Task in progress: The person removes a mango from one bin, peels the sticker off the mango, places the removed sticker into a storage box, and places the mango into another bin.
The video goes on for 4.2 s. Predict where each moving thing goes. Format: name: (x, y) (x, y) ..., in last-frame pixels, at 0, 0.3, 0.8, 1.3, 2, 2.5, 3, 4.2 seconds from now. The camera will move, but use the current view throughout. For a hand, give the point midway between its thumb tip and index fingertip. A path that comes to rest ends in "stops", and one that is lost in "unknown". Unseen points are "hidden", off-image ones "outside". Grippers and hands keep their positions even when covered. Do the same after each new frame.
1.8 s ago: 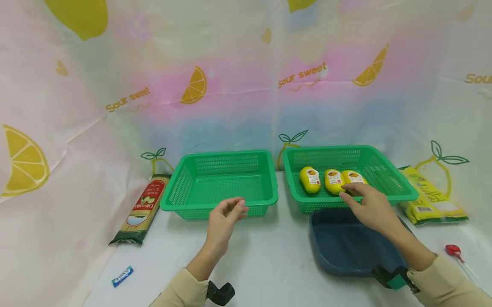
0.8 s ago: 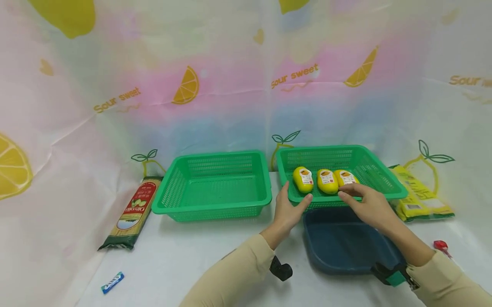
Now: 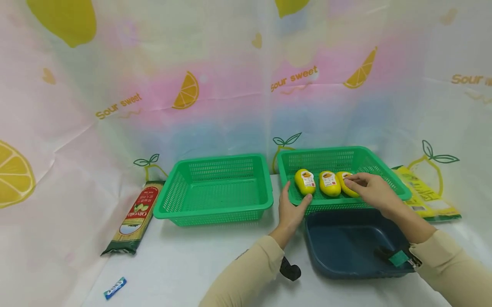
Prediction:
yellow mango: (350, 185) (350, 185) (350, 185) (350, 185) (350, 185) (350, 185) (347, 183) (357, 176)
right hand: (342, 181) (342, 168) (337, 152) (335, 147) (343, 160) (345, 169) (344, 177) (353, 169)

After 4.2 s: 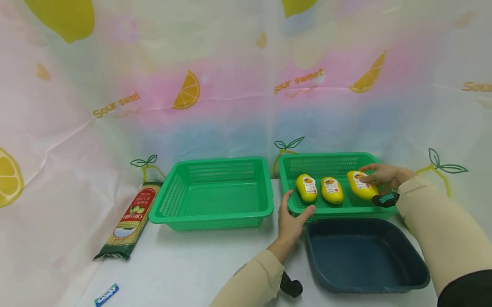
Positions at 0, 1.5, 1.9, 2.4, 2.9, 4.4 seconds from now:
yellow mango: (363, 185) (343, 212) (315, 234) (290, 257) (273, 260) (264, 262)
white fruit sticker: (362, 181) (341, 207) (314, 230) (289, 253) (272, 255) (264, 254)
left hand: (298, 197) (290, 213) (277, 238) (261, 251) (254, 259) (257, 254)
right hand: (358, 176) (333, 197) (305, 219) (280, 243) (265, 245) (261, 248)

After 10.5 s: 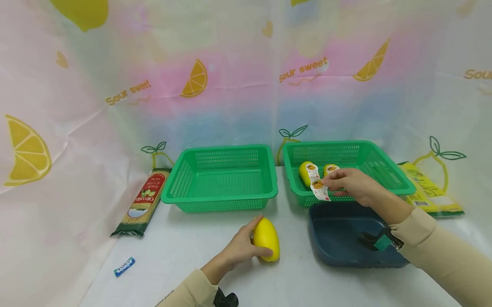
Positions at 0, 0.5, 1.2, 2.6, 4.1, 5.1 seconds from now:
white fruit sticker: (321, 190) (330, 199) (332, 223) (324, 228) stops
right hand: (318, 181) (329, 193) (330, 216) (322, 225) (322, 234) (325, 231)

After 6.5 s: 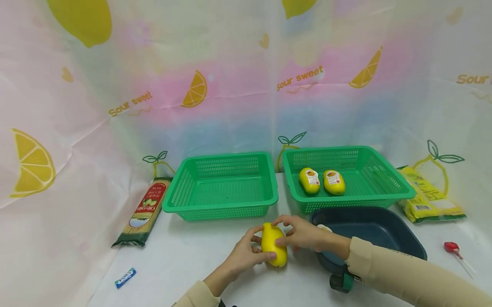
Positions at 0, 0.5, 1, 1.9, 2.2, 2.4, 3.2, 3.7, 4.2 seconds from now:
left hand: (266, 241) (257, 238) (229, 221) (171, 205) (172, 202) (174, 200) (178, 200) (178, 201) unknown

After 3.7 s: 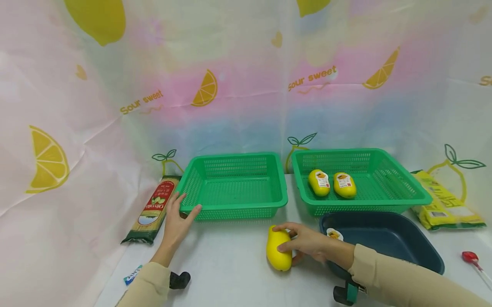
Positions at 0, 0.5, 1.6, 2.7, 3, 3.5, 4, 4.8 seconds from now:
yellow mango: (280, 248) (281, 240) (265, 181) (251, 158) (249, 159) (247, 159) (246, 161) (247, 168)
right hand: (272, 241) (273, 232) (258, 172) (243, 152) (240, 152) (239, 152) (239, 154) (240, 162)

